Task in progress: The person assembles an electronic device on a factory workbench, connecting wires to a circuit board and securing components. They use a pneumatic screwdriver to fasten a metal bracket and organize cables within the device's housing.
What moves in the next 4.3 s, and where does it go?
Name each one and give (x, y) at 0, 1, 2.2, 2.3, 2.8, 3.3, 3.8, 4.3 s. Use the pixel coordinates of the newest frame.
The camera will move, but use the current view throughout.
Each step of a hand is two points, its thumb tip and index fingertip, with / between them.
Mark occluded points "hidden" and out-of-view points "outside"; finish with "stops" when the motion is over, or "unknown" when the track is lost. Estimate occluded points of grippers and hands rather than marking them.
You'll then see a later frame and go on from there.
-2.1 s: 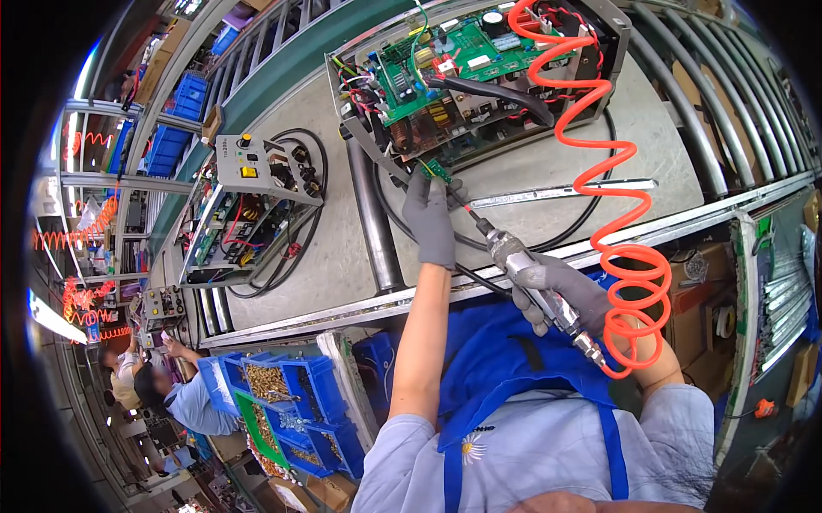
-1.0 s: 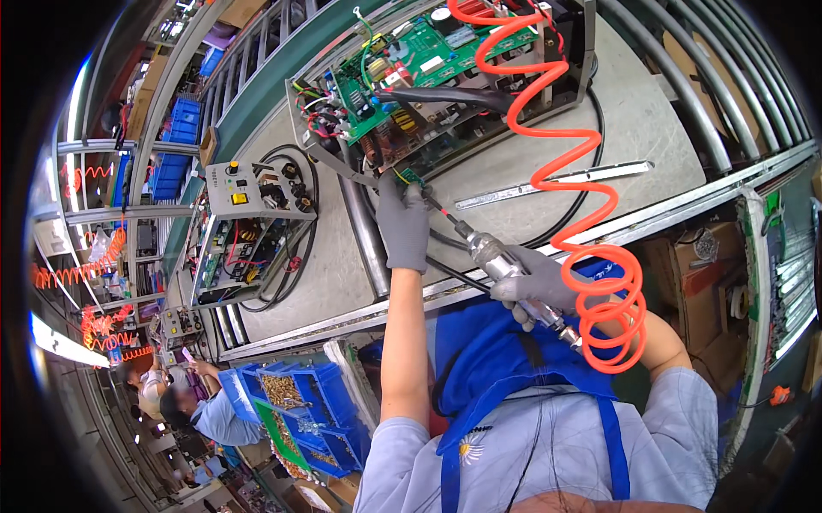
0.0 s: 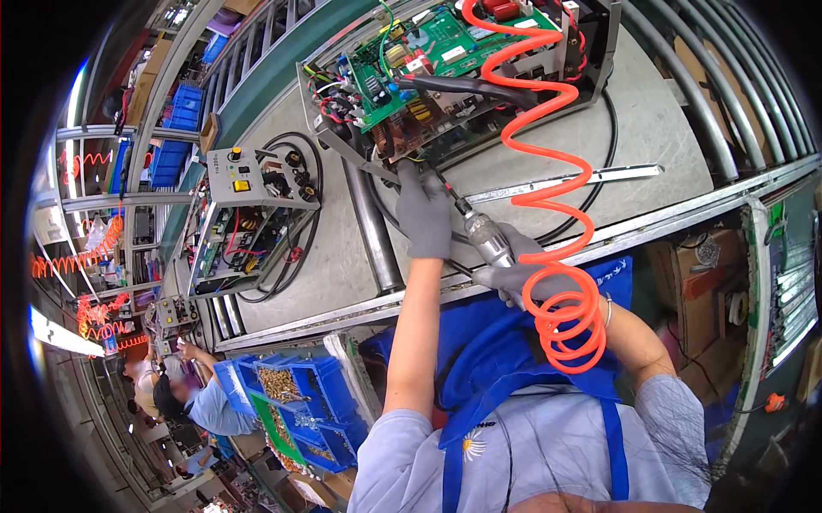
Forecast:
left hand: (432, 175)/(407, 165) (431, 156)/(385, 130) (425, 155)/(387, 133) (428, 157)/(387, 134) (430, 153)/(386, 132) (426, 152)/(388, 136) stops
right hand: (480, 279)/(484, 233) (465, 282)/(480, 231) (465, 284)/(483, 234) (466, 283)/(486, 235) (475, 279)/(507, 237) (473, 281)/(492, 223) (470, 285)/(486, 227) (473, 285)/(484, 226)

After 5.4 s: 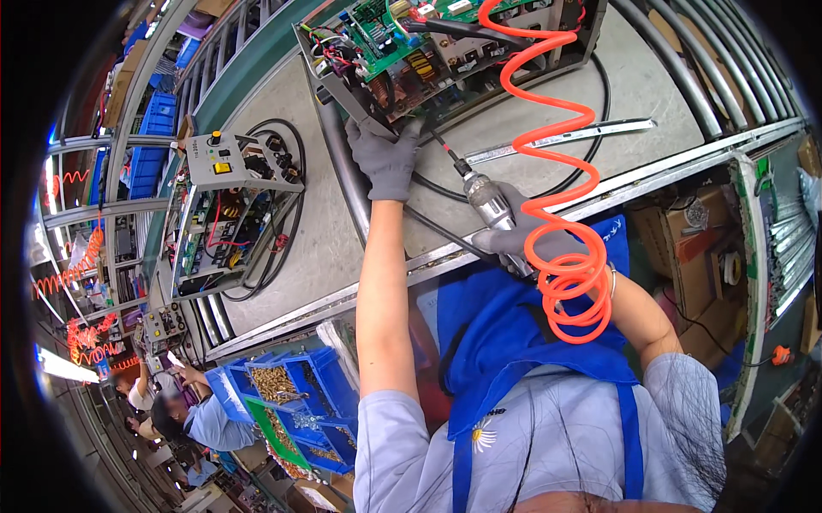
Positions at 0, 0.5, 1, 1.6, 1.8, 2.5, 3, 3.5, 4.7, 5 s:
silver pneumatic screwdriver: (495, 213) (496, 213) (484, 215) (481, 219) (482, 220) (477, 209) (483, 215) stops
left hand: (425, 122)/(363, 100) (422, 123)/(371, 104) (421, 122)/(362, 104) (416, 123)/(360, 106) (414, 124)/(359, 106) (412, 139)/(353, 129) (413, 119)/(347, 102) (410, 118)/(375, 101) stops
right hand: (478, 244)/(488, 196) (481, 229)/(481, 213) (470, 244)/(472, 215) (465, 241)/(471, 226) (464, 240)/(480, 236) (468, 252)/(478, 233) (474, 247)/(478, 222) (467, 249)/(474, 206) stops

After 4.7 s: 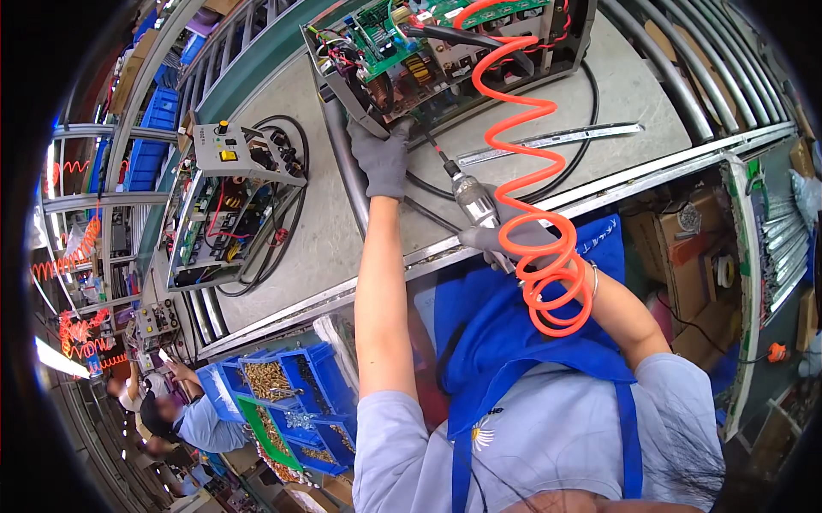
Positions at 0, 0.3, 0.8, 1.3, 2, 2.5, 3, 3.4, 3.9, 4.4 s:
silver pneumatic screwdriver: (480, 212) (481, 213) (480, 213) (476, 216) (613, 226) (627, 69) (641, 165) (548, 127) (560, 101) (560, 101)
long silver metal bracket: (551, 140) (551, 140) (551, 140) (551, 140) (551, 140) (528, 146) (502, 193) (395, 146) (511, 73) outside
left hand: (409, 120)/(375, 105) (411, 120)/(379, 106) (408, 119)/(377, 104) (396, 127)/(354, 102) (380, 159)/(327, 155) (495, 166)/(501, 145) (435, 235)/(446, 207) (396, 262)/(394, 228) (510, 185)/(519, 170) (520, 53)/(551, 24)
right hand: (469, 241)/(472, 211) (473, 238)/(472, 208) (464, 235)/(466, 203) (461, 243)/(469, 220) (626, 225)/(590, 218) (651, 54)/(598, 54) (675, 139)/(627, 164) (575, 123)/(550, 131) (546, 139)/(519, 134) outside

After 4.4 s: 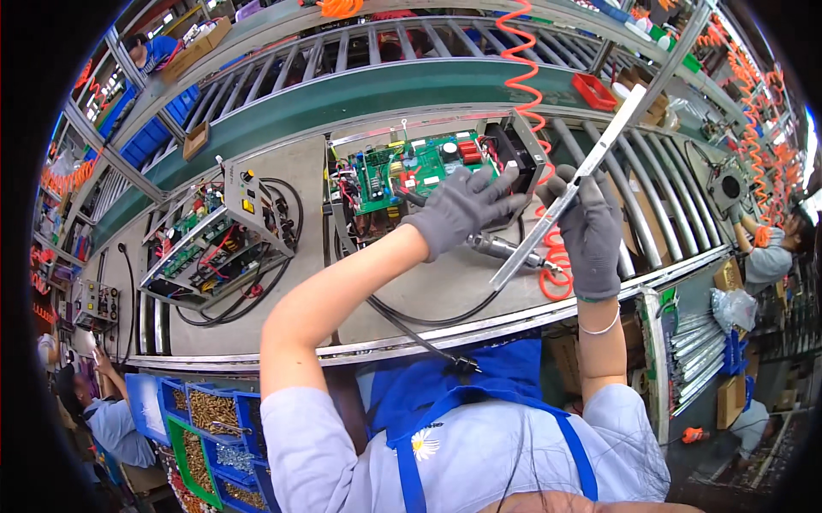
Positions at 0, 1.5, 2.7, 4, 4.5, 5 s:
long silver metal bracket: (572, 187) (433, 177) (451, 171) (437, 170) (436, 170) (430, 172)
left hand: (492, 213)/(521, 197) (452, 233)/(452, 219) (445, 255)/(460, 241) (506, 169)/(500, 155) stops
right hand: (602, 179)/(581, 164) (459, 172)/(449, 157) (442, 166)/(429, 179) (512, 176)/(520, 165) stops

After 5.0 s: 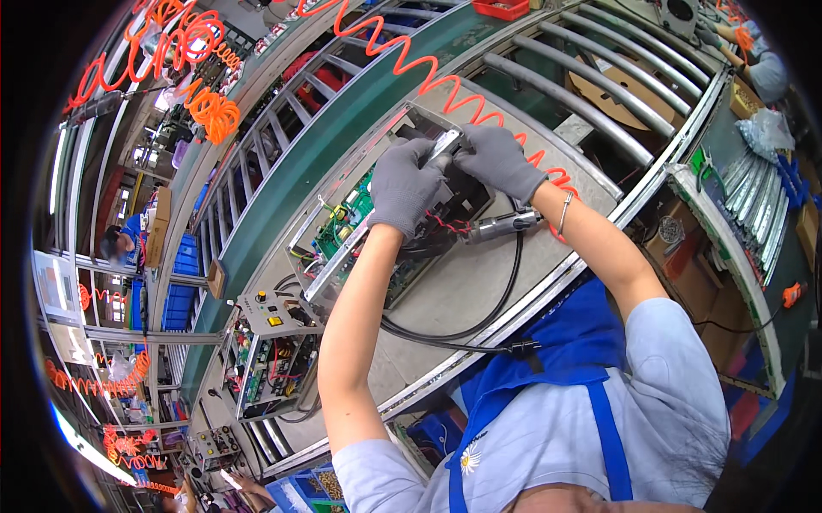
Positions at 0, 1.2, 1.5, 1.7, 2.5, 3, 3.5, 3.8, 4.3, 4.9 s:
left hand: (442, 161)/(434, 148) (440, 164)/(430, 151) (441, 165)/(432, 152) (442, 165)/(434, 152) (446, 156)/(435, 145) (405, 217)/(359, 184) (354, 274)/(283, 269) (353, 277)/(295, 258) (370, 269)/(322, 243) (375, 247)/(351, 232)
right hand: (458, 158)/(464, 141) (455, 153)/(459, 139) (454, 153)/(462, 142) (456, 152)/(460, 140) (459, 155)/(465, 138) (477, 138)/(469, 103) (360, 244)/(350, 225) (365, 251)/(354, 235) (370, 252)/(355, 231) (388, 252)/(365, 230)

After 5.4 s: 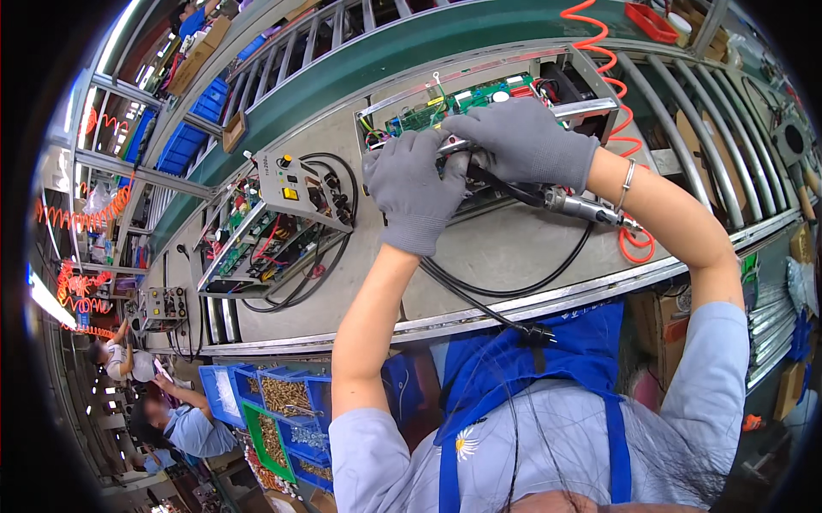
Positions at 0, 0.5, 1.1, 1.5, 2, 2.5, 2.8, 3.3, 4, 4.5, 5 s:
long silver metal bracket: (491, 133) (493, 132) (488, 137) (490, 135) (494, 135) (495, 131) (494, 132) (510, 128) (506, 127) (517, 130) (503, 143)
open electronic device chassis: (483, 139) (483, 139) (483, 139) (483, 139) (483, 139) (483, 139) (483, 139) (483, 139) (495, 129) (501, 128) (499, 123)
left hand: (466, 154)/(441, 140) (462, 156)/(440, 140) (462, 165)/(441, 143) (454, 158)/(437, 155) (403, 70)/(399, 70) (467, 179)/(448, 125) (448, 173)/(428, 134) (460, 175)/(447, 130) (535, 134)/(510, 135) (551, 133)/(524, 135) (472, 223)/(446, 190)
right hand: (476, 156)/(454, 130) (475, 161)/(457, 133) (471, 163)/(450, 133) (473, 163)/(455, 135) (470, 159)/(464, 139) (479, 158)/(487, 137) (478, 161)/(485, 133) (518, 125)/(519, 85) (572, 77)/(556, 53) (587, 74)/(564, 47) (604, 64)/(580, 49)

